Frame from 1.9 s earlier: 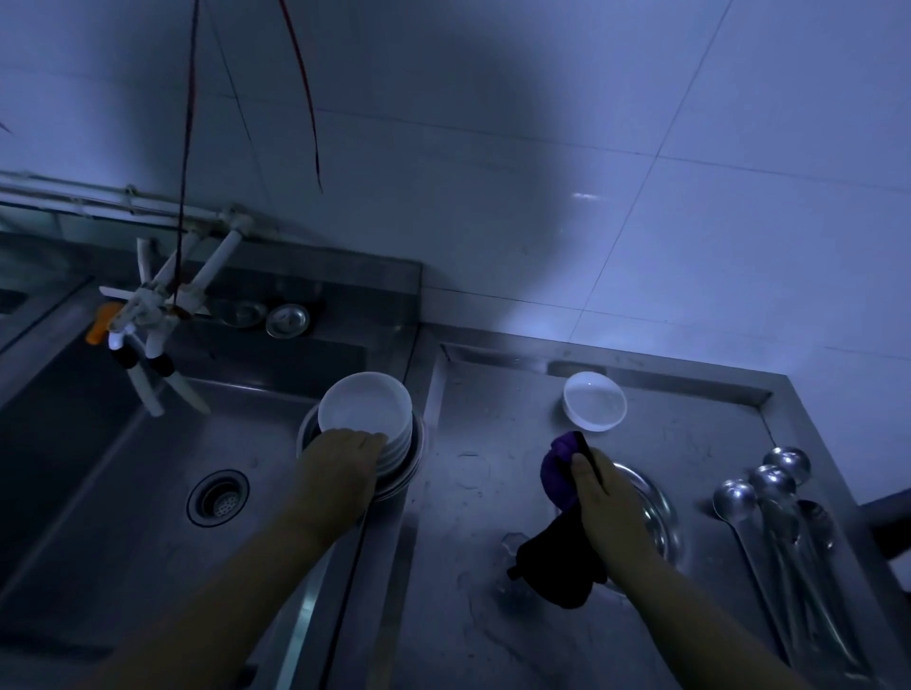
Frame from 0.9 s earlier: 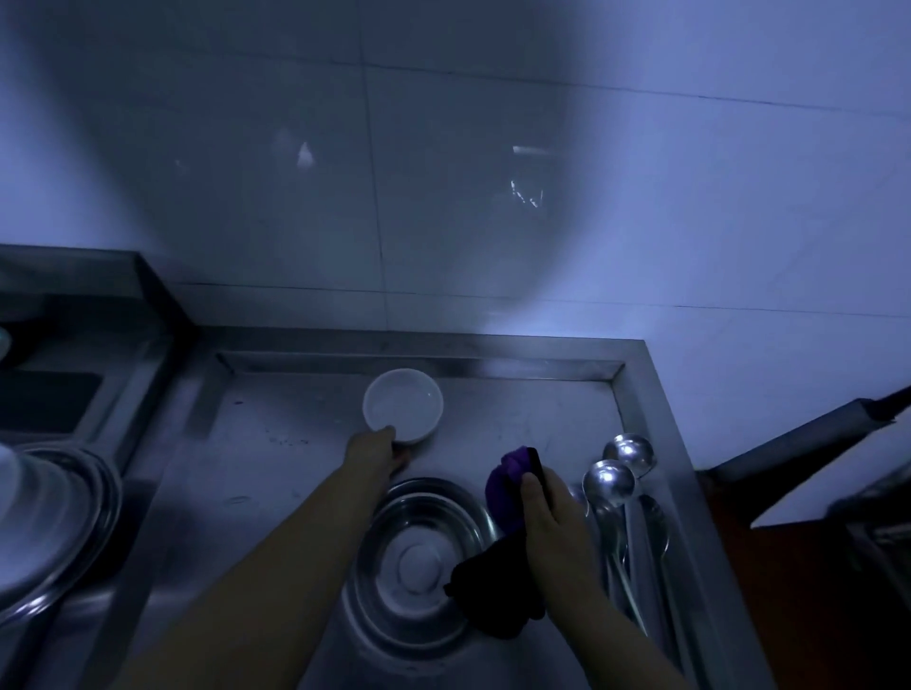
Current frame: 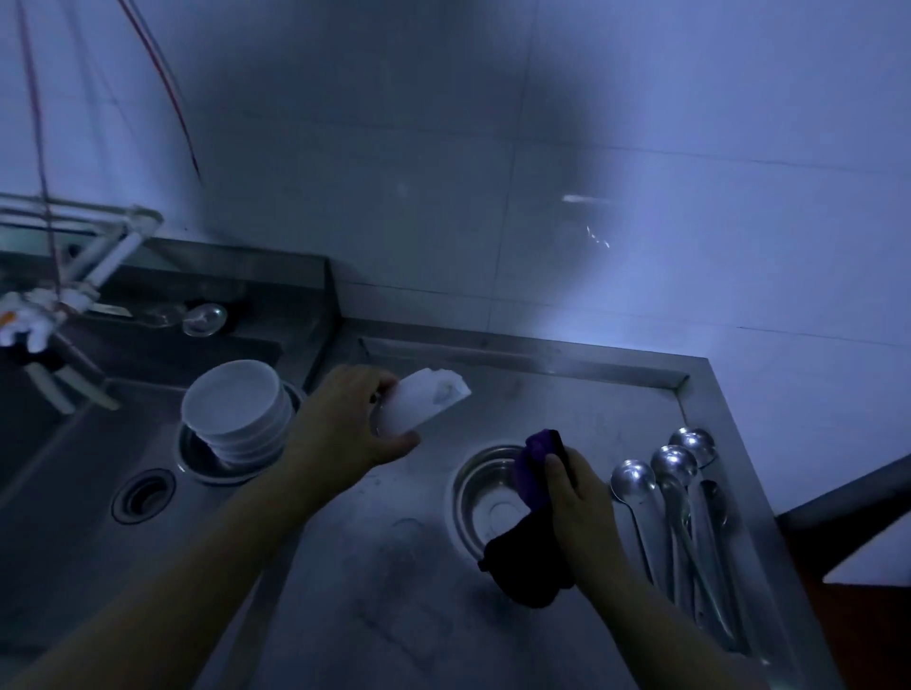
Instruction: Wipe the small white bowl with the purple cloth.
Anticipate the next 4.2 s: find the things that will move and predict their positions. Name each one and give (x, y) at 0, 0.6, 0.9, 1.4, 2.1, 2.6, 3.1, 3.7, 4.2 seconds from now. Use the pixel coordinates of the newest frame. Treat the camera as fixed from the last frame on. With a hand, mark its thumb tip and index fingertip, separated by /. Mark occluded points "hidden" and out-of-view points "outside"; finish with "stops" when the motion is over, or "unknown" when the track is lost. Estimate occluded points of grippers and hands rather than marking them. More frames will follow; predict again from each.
small white bowl: (421, 400) (220, 525) (138, 655) outside outside hidden outside outside outside
purple and black cloth: (532, 524) (365, 413) (329, 500) (365, 645) outside outside outside (380, 689) (337, 662)
left hand: (416, 438)/(397, 391) (236, 450)/(248, 439) (152, 514)/(197, 500) (253, 651)/(290, 631) outside/(323, 684) outside (230, 686)/(196, 634) (270, 671)/(286, 560) outside/(248, 580)
right hand: (547, 457)/(533, 464) (329, 475)/(352, 429) (272, 611)/(286, 516) (363, 675)/outside outside outside outside/(249, 652) outside/(273, 653) outside/(299, 685)

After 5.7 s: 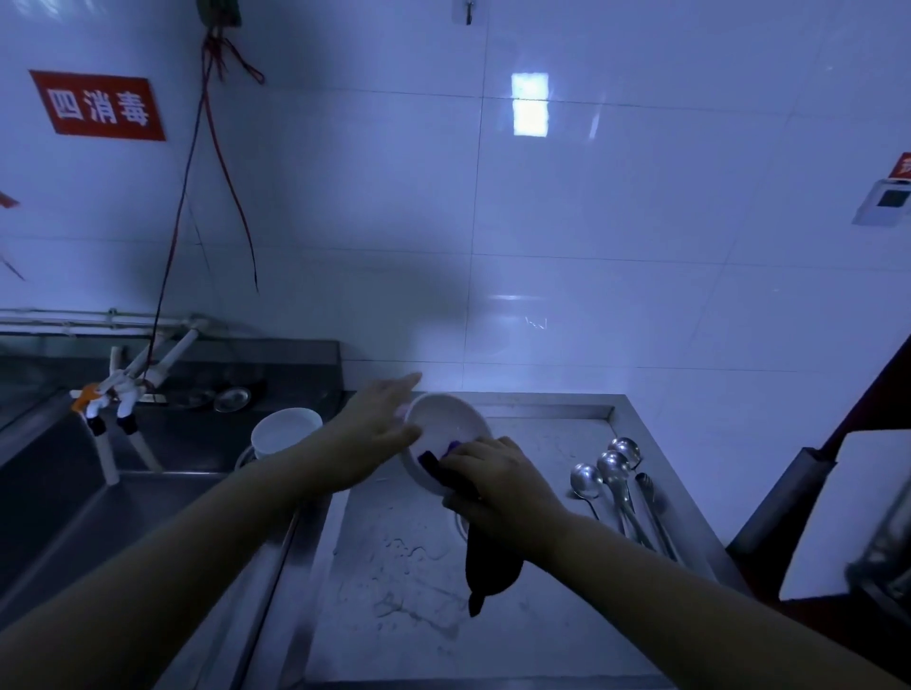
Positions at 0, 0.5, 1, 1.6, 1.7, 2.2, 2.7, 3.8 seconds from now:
small white bowl: (446, 441) (438, 433) (451, 429) (433, 396) (430, 395) (439, 402) (428, 384) (460, 419)
purple and black cloth: (487, 538) (524, 436) (461, 379) (474, 433) (464, 419) (491, 405) (448, 406) (513, 457)
left hand: (418, 425)/(422, 382) (412, 449)/(418, 449) (441, 426)/(463, 396) (394, 400)/(413, 379) (394, 403)/(411, 382) (399, 402)/(422, 384) (407, 391)/(419, 376) (409, 418)/(437, 395)
right hand: (447, 503)/(440, 469) (510, 389)/(520, 360) (446, 389)/(439, 366) (478, 368)/(483, 343) (456, 377)/(462, 344) (483, 380)/(480, 348) (432, 419)/(432, 381) (501, 356)/(474, 348)

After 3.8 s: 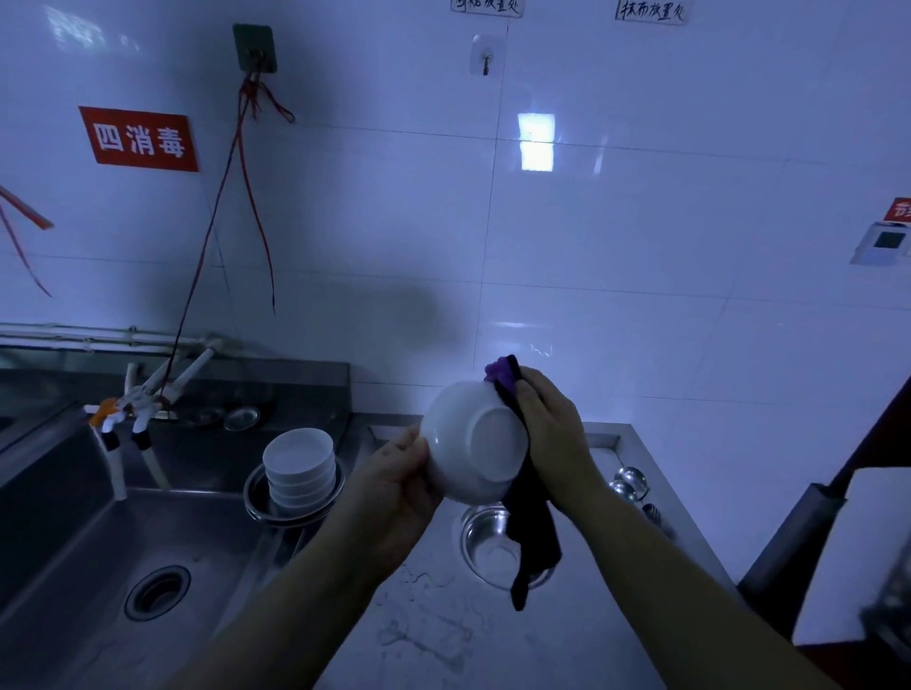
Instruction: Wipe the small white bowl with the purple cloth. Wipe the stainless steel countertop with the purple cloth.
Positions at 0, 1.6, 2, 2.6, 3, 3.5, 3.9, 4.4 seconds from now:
small white bowl: (474, 442) hidden (294, 441) stops
purple and black cloth: (527, 481) (454, 526) (453, 528) (407, 495) (389, 552) (348, 642) (366, 666) (353, 655)
right hand: (516, 383)/(490, 375) (460, 473)/(459, 497) (458, 476)/(454, 503) (421, 461)/(404, 457) (411, 539)/(411, 502) (400, 629)/(401, 625) (416, 667)/(416, 655) outside/(307, 663)

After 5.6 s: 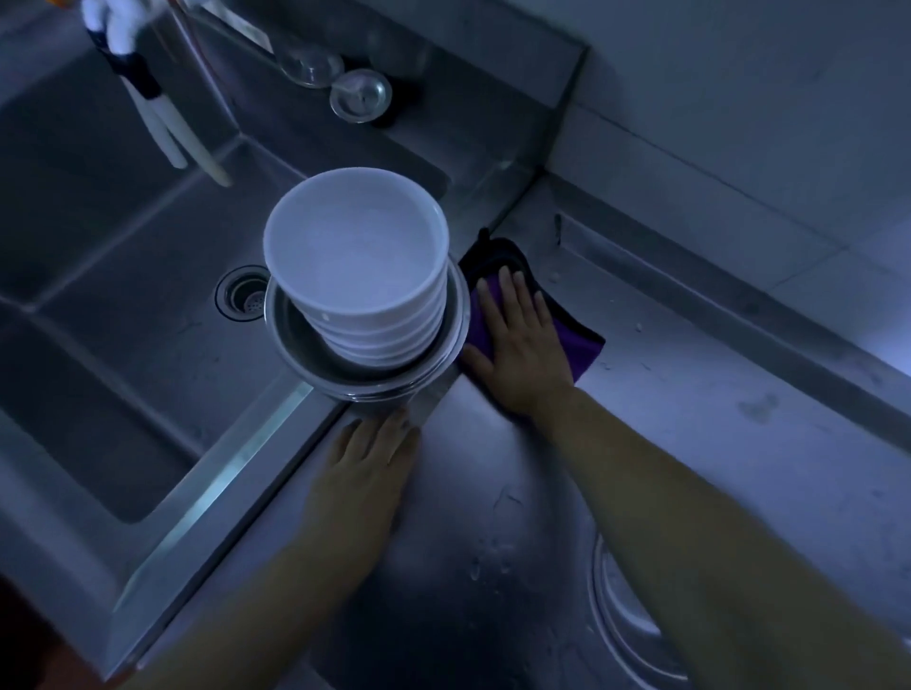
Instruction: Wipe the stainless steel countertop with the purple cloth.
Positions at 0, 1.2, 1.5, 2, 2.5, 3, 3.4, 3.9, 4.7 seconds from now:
purple and black cloth: (524, 313) (403, 494) (340, 537) (459, 638) (550, 413) (700, 341) (585, 412) (524, 581) (472, 590)
left hand: (369, 530)/(390, 453) outside/(136, 638) outside outside (444, 575)/(457, 487) (491, 534)/(502, 432) (490, 540)/(481, 440) (410, 668)/(402, 584) outside/(209, 672)
right hand: (461, 344)/(484, 281) (296, 607)/(304, 531) outside/(180, 656) outside (512, 478)/(521, 418) (672, 368)/(694, 324) (550, 460)/(568, 406) outside/(470, 651) outside/(371, 671)

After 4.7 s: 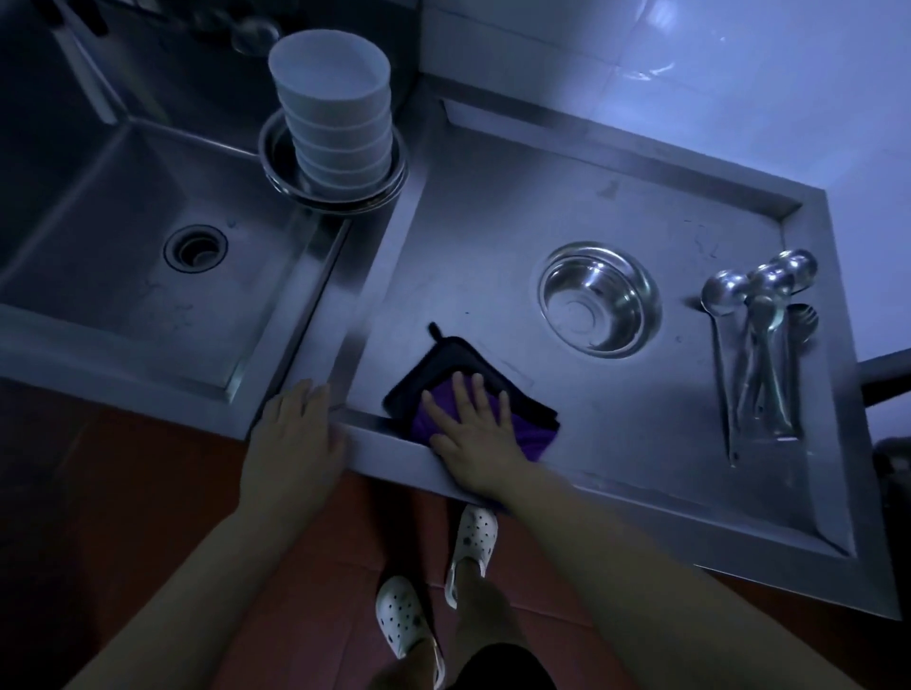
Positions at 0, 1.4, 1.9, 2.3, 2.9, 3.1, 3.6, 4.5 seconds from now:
small white bowl: (330, 71) (330, 71) (331, 73) (390, 85) (503, 119) (503, 112) (494, 80) (492, 80)
purple and black cloth: (470, 403) (534, 465) (534, 465) (534, 465) (534, 465) (534, 465) (534, 465) (551, 499)
stack of white bowls in steel basins: (335, 145) (335, 145) (334, 153) (382, 159) (480, 181) (482, 172) (474, 141) (471, 140)
left hand: (333, 440)/(318, 398) (272, 167)/(243, 158) (279, 160)/(272, 141) (323, 163)/(322, 137) (429, 165)/(429, 142) (434, 157)/(434, 133) (426, 121)/(429, 106) (474, 244)/(477, 228)
right hand: (429, 433)/(423, 388) (444, 177)/(430, 176) (396, 131)/(389, 142) (441, 149)/(431, 152) (528, 184)/(520, 185) (531, 169)/(524, 170) (519, 145)/(508, 138) (531, 437)/(516, 409)

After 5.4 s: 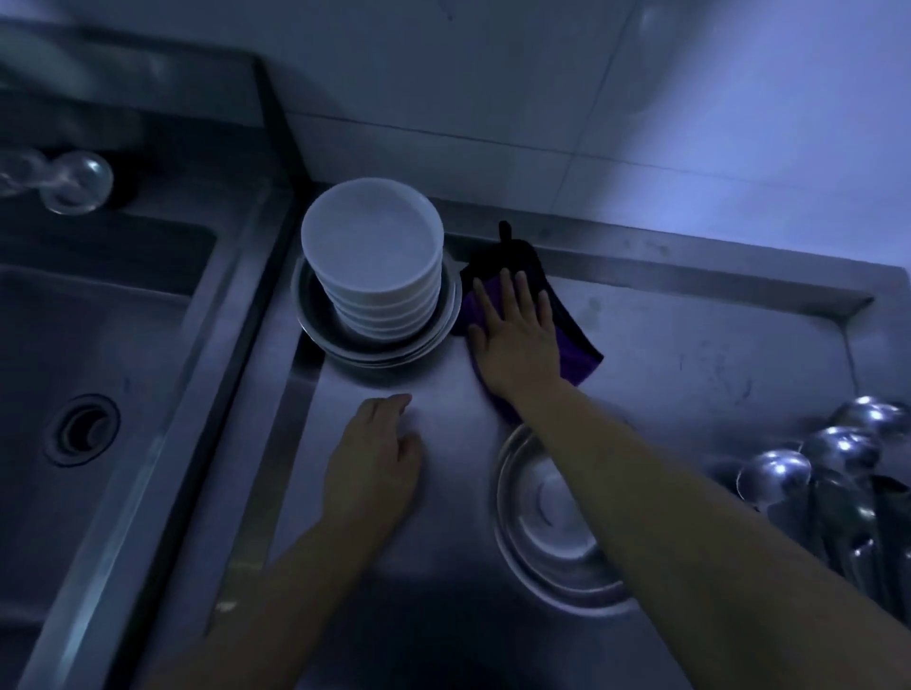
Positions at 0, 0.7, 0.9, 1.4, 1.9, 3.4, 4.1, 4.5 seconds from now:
purple and black cloth: (524, 324) (664, 335) (697, 342) (539, 344) (459, 519) (594, 506) (609, 476) (571, 565)
left hand: (405, 433)/(403, 394) (529, 413)/(529, 380) (509, 425)/(509, 391) (445, 445)/(439, 403) (444, 471)/(433, 428) (518, 608)/(521, 571) (527, 586)/(525, 553) (544, 576)/(544, 533)
right hand: (473, 324)/(479, 279) (656, 318)/(675, 283) (677, 310)/(727, 295) (512, 350)/(527, 302) (474, 594)/(440, 547) (565, 535)/(552, 518) (609, 503)/(607, 500) (573, 546)/(589, 565)

